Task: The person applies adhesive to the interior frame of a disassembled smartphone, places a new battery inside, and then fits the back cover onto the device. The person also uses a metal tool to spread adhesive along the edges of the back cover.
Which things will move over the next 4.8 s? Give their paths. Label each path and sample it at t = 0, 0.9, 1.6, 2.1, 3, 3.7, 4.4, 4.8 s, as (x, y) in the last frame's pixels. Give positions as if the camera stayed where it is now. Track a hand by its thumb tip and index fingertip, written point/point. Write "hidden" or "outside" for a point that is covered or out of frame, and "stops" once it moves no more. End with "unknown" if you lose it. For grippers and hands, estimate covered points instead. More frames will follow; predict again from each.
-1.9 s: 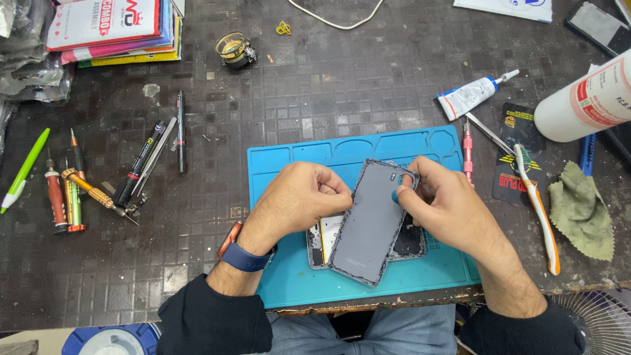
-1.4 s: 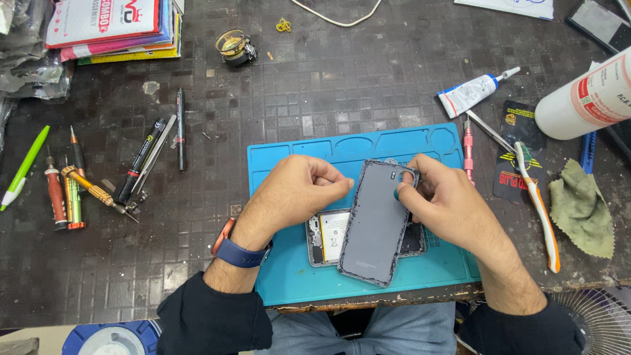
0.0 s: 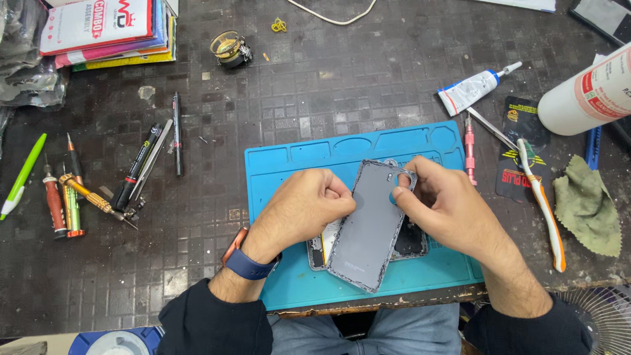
gray phone back cover: (371, 226) (379, 225) (368, 171) (366, 178) (377, 221) stops
left hand: (349, 205)/(342, 210) (345, 175)/(325, 200) (358, 168)/(359, 168) (350, 150)/(347, 141) (383, 200)/(377, 178) (382, 197)/(377, 176) (381, 198)/(374, 175) (380, 196)/(371, 177)
right hand: (396, 192)/(406, 194) (402, 191)/(410, 193) (408, 191)/(400, 188) (400, 196)/(403, 204) (411, 244)/(418, 243) (419, 239)/(424, 239) (407, 246)/(411, 246) (408, 245)/(414, 245)

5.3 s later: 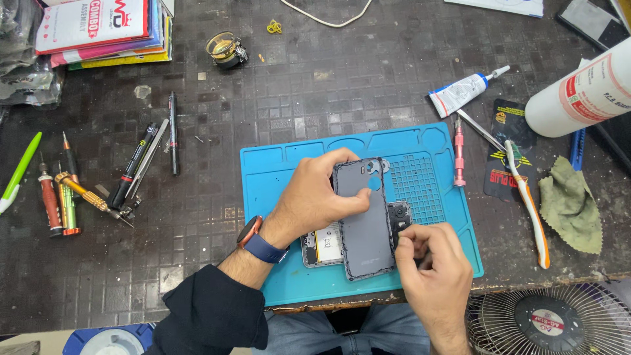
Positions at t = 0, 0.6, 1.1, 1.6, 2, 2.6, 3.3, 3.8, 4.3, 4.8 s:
gray phone back cover: (364, 219) (362, 219) (362, 220) (362, 221) (361, 219) (365, 216) (468, 217) stops
left hand: (368, 194)/(361, 176) (366, 194)/(360, 172) (367, 195)/(361, 170) (366, 196)/(362, 170) (365, 193)/(361, 170) (372, 197)/(366, 177) (369, 266)/(362, 211) (365, 265)/(363, 206) (360, 267)/(374, 210) (363, 263)/(384, 200)
right hand: (405, 239)/(408, 236) (391, 245)/(393, 236) (390, 248)/(391, 236) (390, 250)/(391, 238) (390, 249)/(392, 238) (390, 250)/(400, 234) (448, 254)/(442, 257) (449, 258)/(446, 253) stops

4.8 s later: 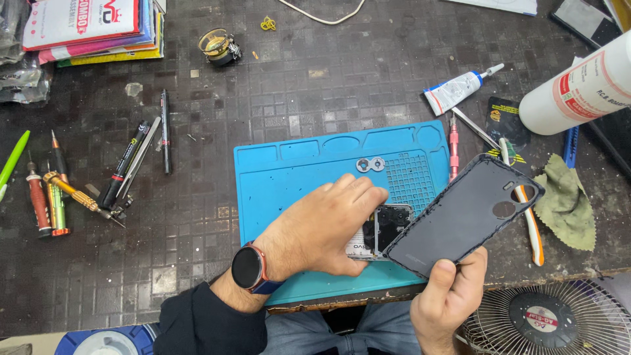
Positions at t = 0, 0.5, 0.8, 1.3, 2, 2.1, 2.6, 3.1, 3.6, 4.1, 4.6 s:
gray phone back cover: (463, 217) (462, 217) (457, 220) (397, 238) (371, 240) (361, 245) (378, 242) (380, 239) (383, 238) (385, 238) (376, 251)
opened smartphone body with battery: (357, 232) (353, 231) (343, 228) (290, 178) (284, 174) stops
thin silver metal tool: (477, 129) (477, 129) (477, 129) (477, 129) (477, 129) (477, 129) (477, 129) (475, 130) (551, 111) (606, 146) (524, 211)
left hand: (358, 261)/(379, 198) (363, 263)/(387, 203) (357, 259)/(379, 201) (310, 206)/(310, 143) (305, 199)/(316, 134) (306, 198)/(317, 135) (359, 218)/(368, 211) (373, 224)/(377, 221) (376, 236)/(377, 226) (378, 272)/(386, 215) (377, 257)/(381, 223)
right hand: (446, 258)/(443, 253) (445, 259)/(442, 254) (449, 262)/(442, 256) (439, 263)/(429, 258) (415, 251)/(411, 248) (407, 247)/(404, 243) (462, 191)/(459, 159) (484, 141)/(484, 132) (559, 154)/(552, 147) (558, 137)/(575, 139) (505, 178)/(512, 171)

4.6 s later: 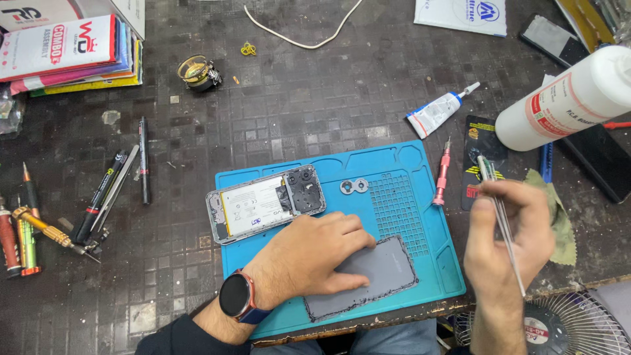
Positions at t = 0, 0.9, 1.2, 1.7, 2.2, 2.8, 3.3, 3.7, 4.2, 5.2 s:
thin silver metal tool: (505, 231) (428, 290) (421, 295) (411, 295) (422, 290) (425, 290) (416, 295) (414, 291) (412, 292) (404, 298)
right hand: (484, 199)/(491, 192) (408, 275)/(413, 266) (400, 277)/(406, 269) (392, 274)/(392, 266) (399, 274)/(408, 265) (402, 272)/(411, 268) (392, 273)/(406, 275) (391, 271)/(402, 271) (392, 275)/(397, 265) (399, 308)/(410, 288)

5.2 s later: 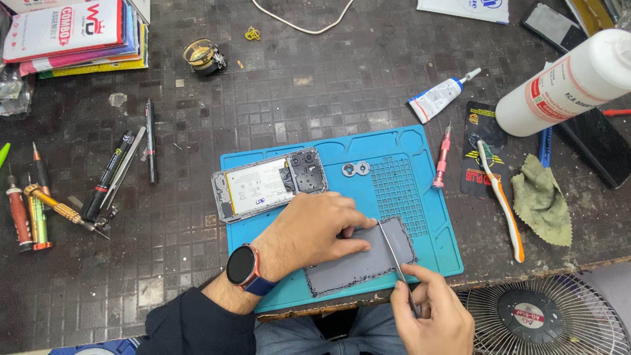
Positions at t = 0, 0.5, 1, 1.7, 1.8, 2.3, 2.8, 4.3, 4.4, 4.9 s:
gray phone back cover: (361, 259) (360, 258) (366, 257) (359, 245) (356, 243) stops
thin silver metal tool: (401, 275) (409, 266) (415, 245) (397, 214) (396, 213) (394, 219) (394, 221) (391, 218) stops
left hand: (365, 250)/(371, 226) (365, 248)/(368, 225) (374, 250)/(371, 210) (361, 248)/(374, 190) (357, 246)/(366, 192) (352, 248)/(353, 197) stops
right hand: (397, 285)/(408, 267) (411, 273)/(418, 266) (422, 256)/(423, 239) (408, 221)/(405, 210) (407, 218)/(403, 209) (394, 228)/(398, 214) (391, 230)/(395, 214) (394, 222)/(396, 213) (393, 225)/(396, 216) (388, 231)/(397, 224)

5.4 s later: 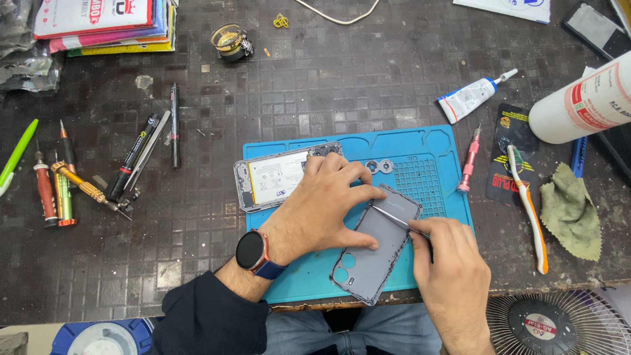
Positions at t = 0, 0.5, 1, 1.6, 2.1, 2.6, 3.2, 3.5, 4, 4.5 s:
thin silver metal tool: (412, 229) (417, 222) (415, 222) (416, 217) (416, 218) (415, 219) (415, 217) (417, 216) (415, 214) (411, 211)
left hand: (374, 252)/(380, 199) (373, 252)/(378, 198) (374, 252)/(377, 198) (373, 252)/(377, 197) (374, 252)/(378, 198) (373, 251)/(375, 194) (371, 249)/(372, 181) stops
right hand: (415, 237)/(419, 227) (419, 229)/(422, 216) (414, 230)/(420, 224) (418, 223)/(420, 214) (415, 223)/(422, 217) (408, 224)/(418, 220) (409, 223)/(419, 214) (406, 223)/(418, 210) (406, 220)/(416, 211) (408, 217)/(415, 209)

